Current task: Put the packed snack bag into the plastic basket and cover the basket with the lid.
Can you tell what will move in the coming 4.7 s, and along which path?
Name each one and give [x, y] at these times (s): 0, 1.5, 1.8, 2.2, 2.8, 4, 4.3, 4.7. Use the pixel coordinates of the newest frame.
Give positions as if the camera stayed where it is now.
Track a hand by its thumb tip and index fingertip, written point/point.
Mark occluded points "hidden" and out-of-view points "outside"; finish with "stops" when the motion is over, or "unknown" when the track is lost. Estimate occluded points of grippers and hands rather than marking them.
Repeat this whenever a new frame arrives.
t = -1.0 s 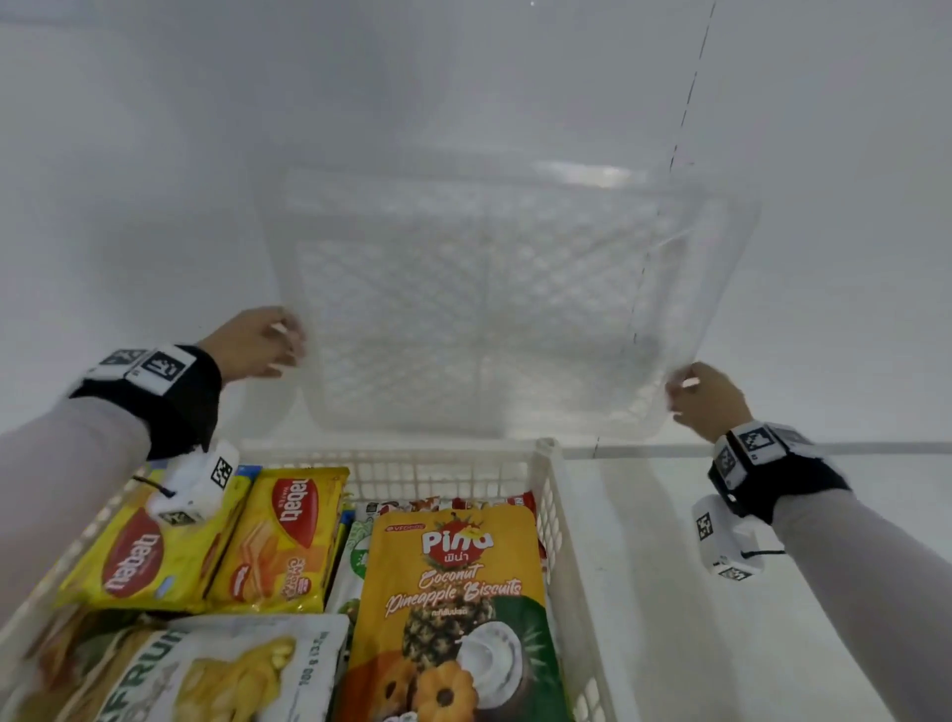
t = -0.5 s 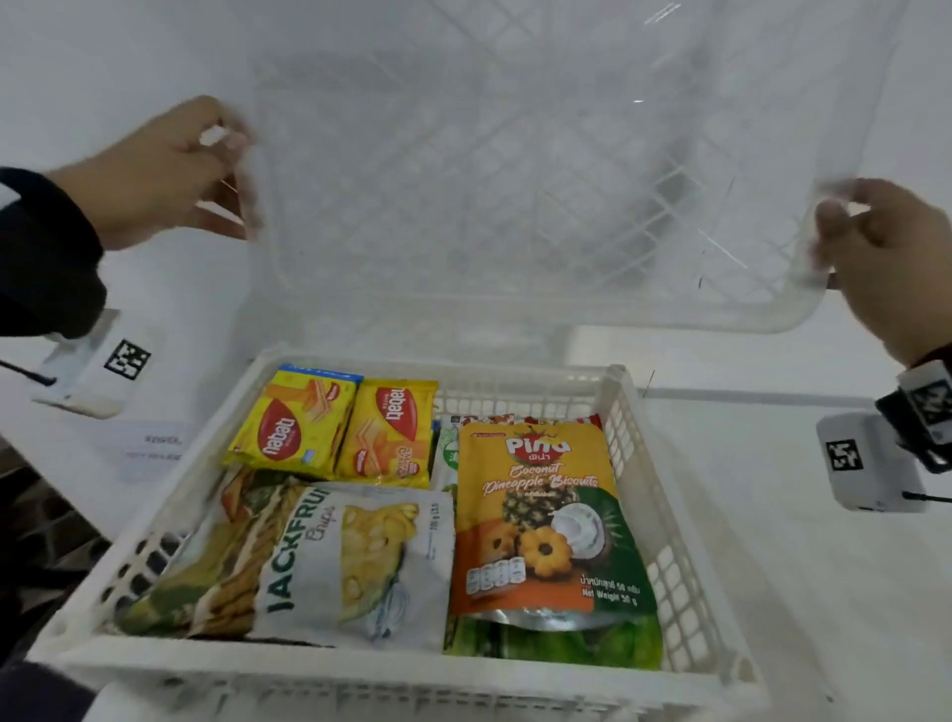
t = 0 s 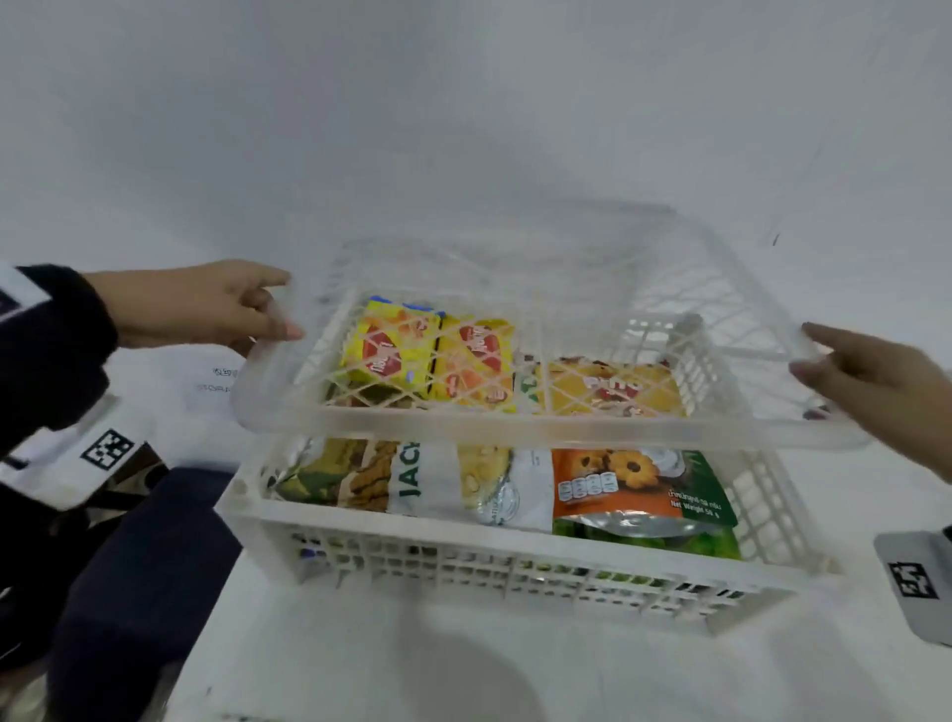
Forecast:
translucent lattice lid: [533, 335] [532, 411] [532, 410] [530, 411] [526, 407] [309, 359] [173, 345] [138, 356]
white plastic basket of snacks: [513, 454] [513, 454] [513, 454] [513, 454] [513, 454] [296, 400] [158, 384] [131, 382]
left hand: [296, 340]/[299, 270] [290, 407]/[281, 448] [234, 499]/[236, 500] [227, 515]/[229, 506] [276, 386]/[280, 390] [63, 318]/[73, 338] outside outside
right hand: [790, 357]/[793, 320] [793, 483]/[769, 485] [858, 539]/[799, 514] [854, 551]/[816, 538] [810, 460]/[763, 454] [525, 398]/[517, 396] [343, 387]/[321, 381] [239, 367]/[234, 368]

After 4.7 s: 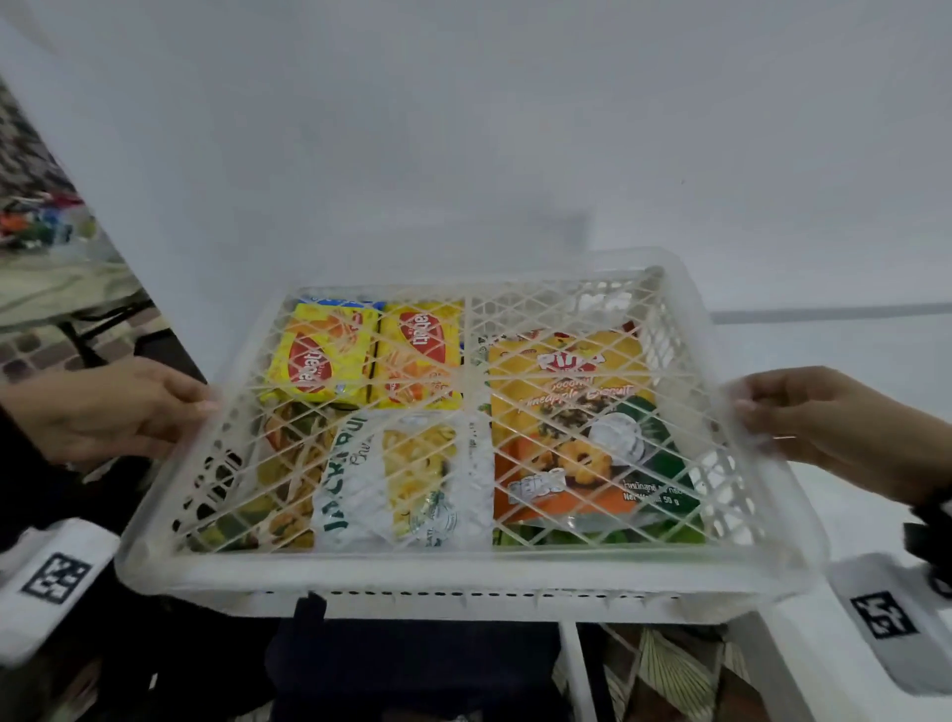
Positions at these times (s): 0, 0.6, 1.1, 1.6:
translucent lattice lid: [473, 412] [409, 503] [416, 560] [425, 569]
white plastic basket of snacks: [473, 444] [405, 514] [414, 567] [424, 575]
left hand: [205, 425]/[215, 420] [231, 515]/[247, 512] [285, 579]/[290, 575] [297, 587]/[307, 582]
right hand: [739, 415]/[710, 415] [579, 507]/[560, 497] [544, 566]/[544, 559] [546, 585]/[533, 573]

